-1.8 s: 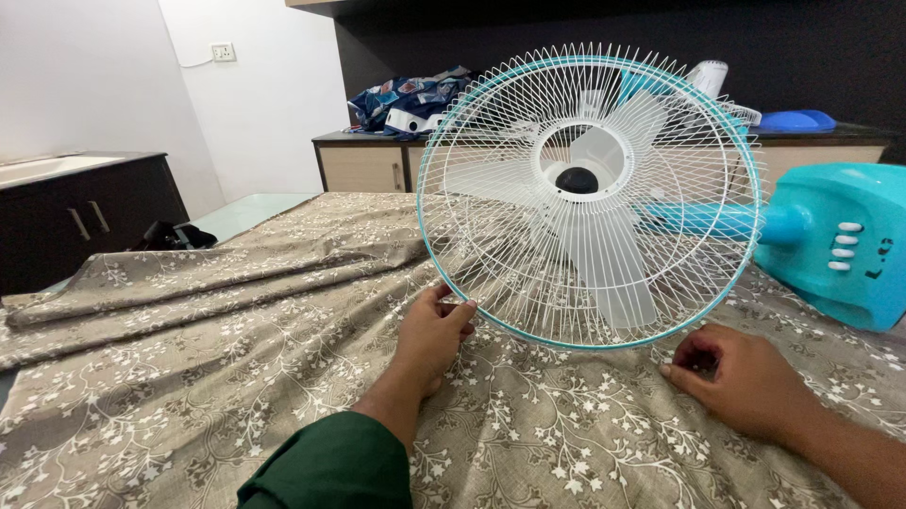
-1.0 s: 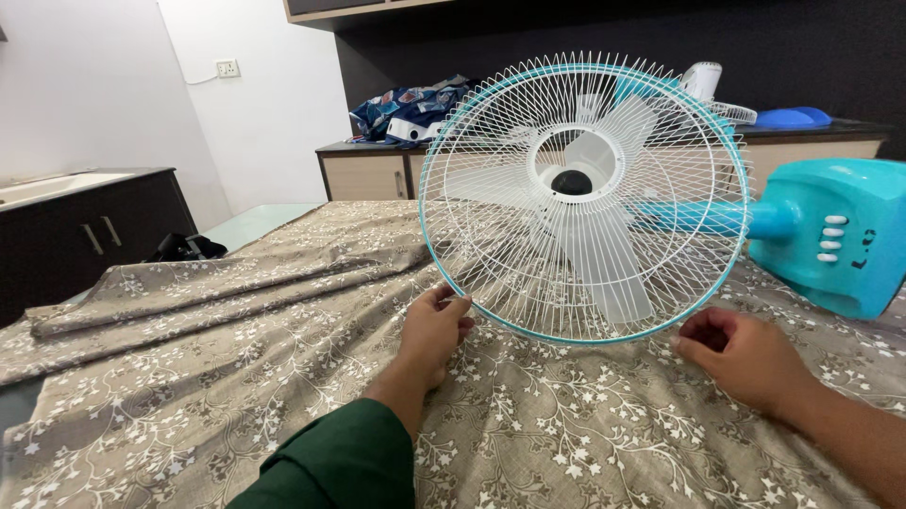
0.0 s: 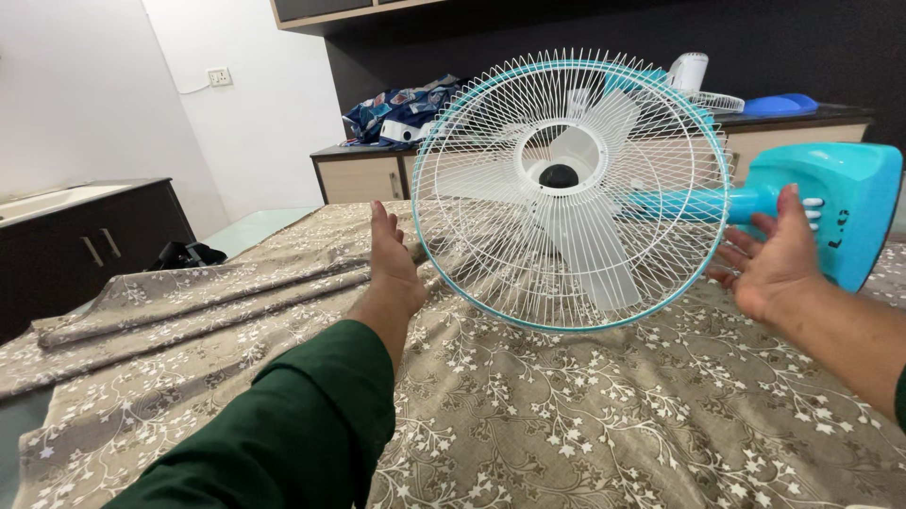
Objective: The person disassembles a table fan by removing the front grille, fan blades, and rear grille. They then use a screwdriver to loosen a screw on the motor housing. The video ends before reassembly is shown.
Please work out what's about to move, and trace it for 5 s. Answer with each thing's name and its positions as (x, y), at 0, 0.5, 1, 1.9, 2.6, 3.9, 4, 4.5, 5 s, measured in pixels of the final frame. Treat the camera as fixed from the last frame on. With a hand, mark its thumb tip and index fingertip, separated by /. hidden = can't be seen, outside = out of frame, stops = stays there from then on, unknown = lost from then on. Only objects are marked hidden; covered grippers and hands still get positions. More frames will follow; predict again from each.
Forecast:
front wire grille with teal rim: (569, 189) (568, 188) (571, 188) (556, 169) (348, 203) (202, 299) (195, 300) (206, 306) (206, 306)
left hand: (374, 200)/(390, 211) (412, 224)/(413, 226) (423, 215)/(410, 207) (403, 204)/(388, 204) (127, 283)/(184, 311) (278, 355)/(249, 357) (278, 353)/(249, 355) (313, 319)/(274, 308) (458, 272)/(444, 275)
right hand: (792, 192)/(749, 215) (713, 197)/(735, 189) (707, 207)/(726, 197) (709, 186)/(733, 168) (481, 244)/(532, 171) (465, 393)/(467, 362) (473, 396)/(468, 362) (544, 388)/(537, 361) (666, 276)/(726, 245)

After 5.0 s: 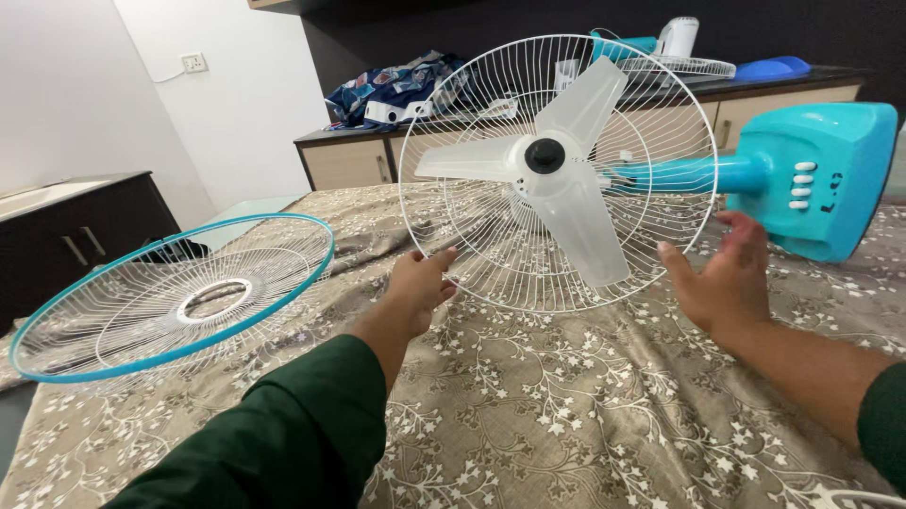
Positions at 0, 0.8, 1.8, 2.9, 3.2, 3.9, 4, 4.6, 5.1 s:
translucent three-blade fan propeller: (544, 163) (544, 163) (544, 163) (546, 184) (549, 185) (554, 181) (553, 180) (555, 180) (548, 182)
black blade cap: (545, 156) (545, 156) (545, 156) (559, 163) (561, 165) (563, 164) (562, 162) (561, 163) (553, 171)
white rear wire grille: (556, 174) (566, 180) (564, 192) stops
left hand: (449, 252)/(435, 256) (469, 270)/(461, 254) (527, 225)/(506, 172) (533, 226)/(511, 186) (521, 236)/(493, 169) (555, 284)/(500, 215) (525, 276)/(497, 205) (502, 264)/(492, 174) (673, 334)/(662, 299)
right hand: (662, 245)/(724, 210) (723, 221)/(727, 234) (596, 208)/(613, 180) (542, 168)/(585, 176) (544, 173)/(586, 176) (542, 165)/(586, 177) (545, 168)/(592, 180) (548, 163)/(587, 173) (540, 165)/(580, 188)

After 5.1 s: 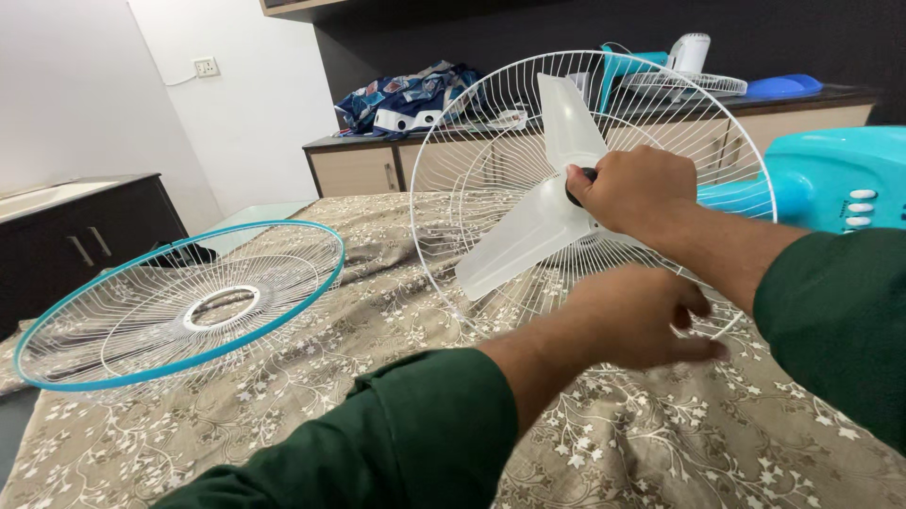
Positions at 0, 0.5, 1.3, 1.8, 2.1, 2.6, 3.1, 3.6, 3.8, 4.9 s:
translucent three-blade fan propeller: (576, 194) (586, 183) (591, 185) (588, 184) (588, 183) (589, 184) (585, 185) (593, 184) stops
black blade cap: (582, 182) (595, 179) (600, 179) (596, 179) (597, 178) (599, 179) (600, 186) (701, 230) (835, 241) hidden
left hand: (712, 358)/(697, 320) (605, 287)/(563, 262) (566, 322)/(529, 265) (561, 322)/(523, 264) (560, 323)/(522, 265) (559, 325)/(523, 268) (559, 324)/(523, 266) (558, 322)/(522, 263) (557, 322)/(521, 265) (582, 192)/(564, 204)
right hand: (570, 177)/(610, 200) (577, 178)/(629, 200) (594, 196)/(629, 177) (582, 206)/(611, 163) (589, 204)/(624, 154) (592, 215)/(637, 219) (592, 201)/(622, 177) (693, 232)/(710, 207) (814, 242)/(840, 246) (628, 186)/(609, 223)

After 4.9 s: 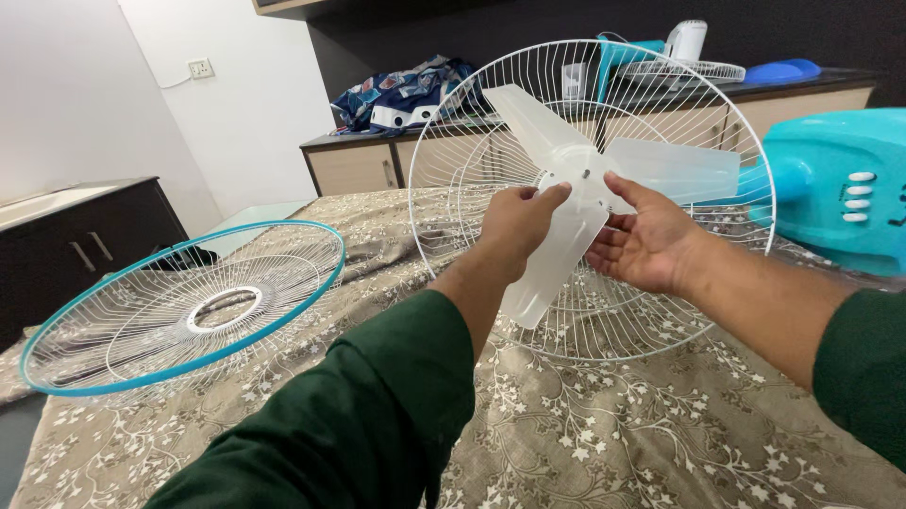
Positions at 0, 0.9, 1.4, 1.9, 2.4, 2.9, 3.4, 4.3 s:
translucent three-blade fan propeller: (580, 177) (580, 160) (578, 148) (523, 130) (245, 249) (255, 292) stops
white rear wire grille: (590, 198) (590, 198) (590, 198) (590, 198) (568, 201) (577, 198) (578, 193) (583, 202)
left hand: (565, 186)/(548, 198) (581, 160)/(585, 189) (574, 191)/(570, 211) (480, 244)/(496, 267) (300, 277)/(316, 283) (395, 290)/(393, 314) (471, 289)/(457, 251) (469, 305)/(466, 256)
right hand: (611, 179)/(594, 217) (589, 165)/(575, 183) (593, 162)/(573, 172) (554, 153)/(531, 177) (496, 381)/(508, 342) (493, 370)/(511, 337) (569, 263)/(586, 235) (580, 221)/(597, 186)

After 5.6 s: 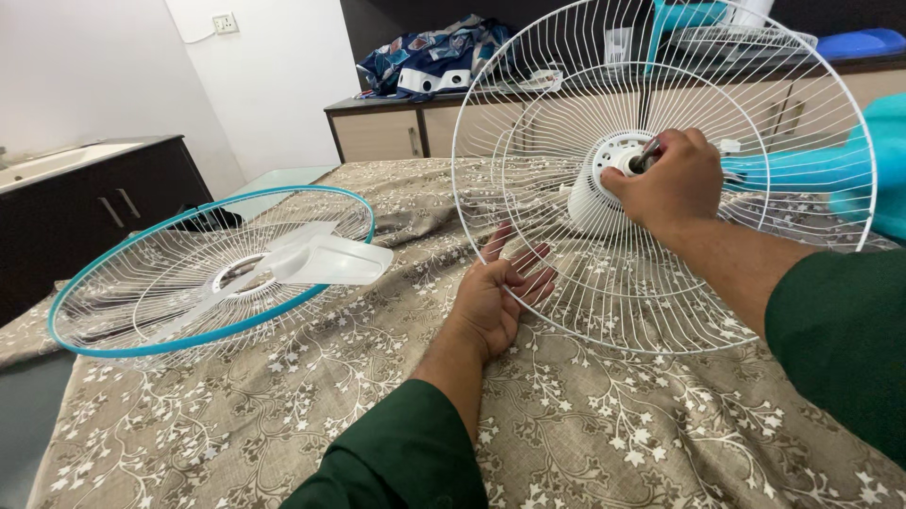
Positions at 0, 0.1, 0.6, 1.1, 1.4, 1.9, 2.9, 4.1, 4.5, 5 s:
right hand: (605, 177)/(657, 160) (605, 177)/(650, 161) (648, 199)/(622, 160) (653, 194)/(663, 159) (657, 194)/(661, 163) (619, 198)/(668, 160) (604, 187)/(662, 158) (619, 197)/(656, 159) (650, 192)/(636, 154) (644, 183)/(666, 160)

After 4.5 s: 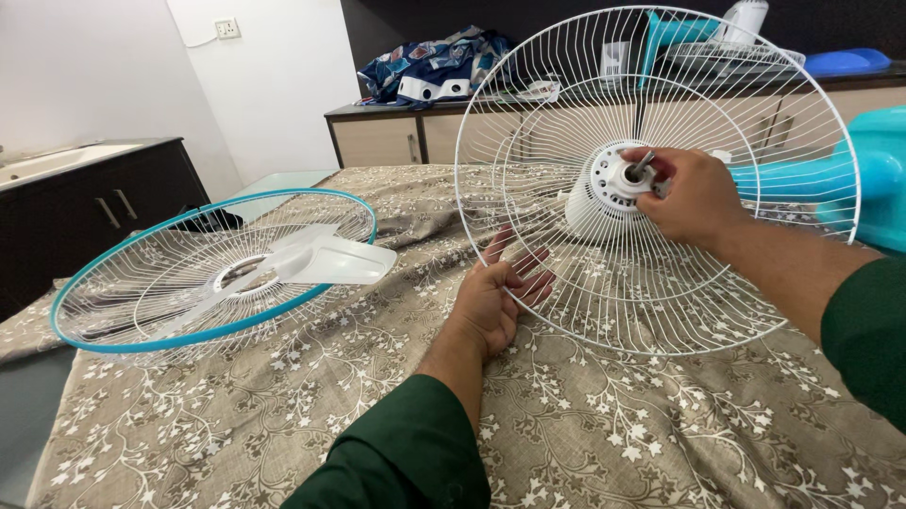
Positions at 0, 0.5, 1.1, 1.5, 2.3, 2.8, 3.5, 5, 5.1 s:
right hand: (644, 198)/(630, 162) (638, 189)/(659, 168) (633, 200)/(621, 170) (614, 201)/(651, 172) (646, 195)/(633, 164) (620, 204)/(637, 165) (616, 201)/(657, 170) (629, 210)/(660, 167) (622, 207)/(661, 174)

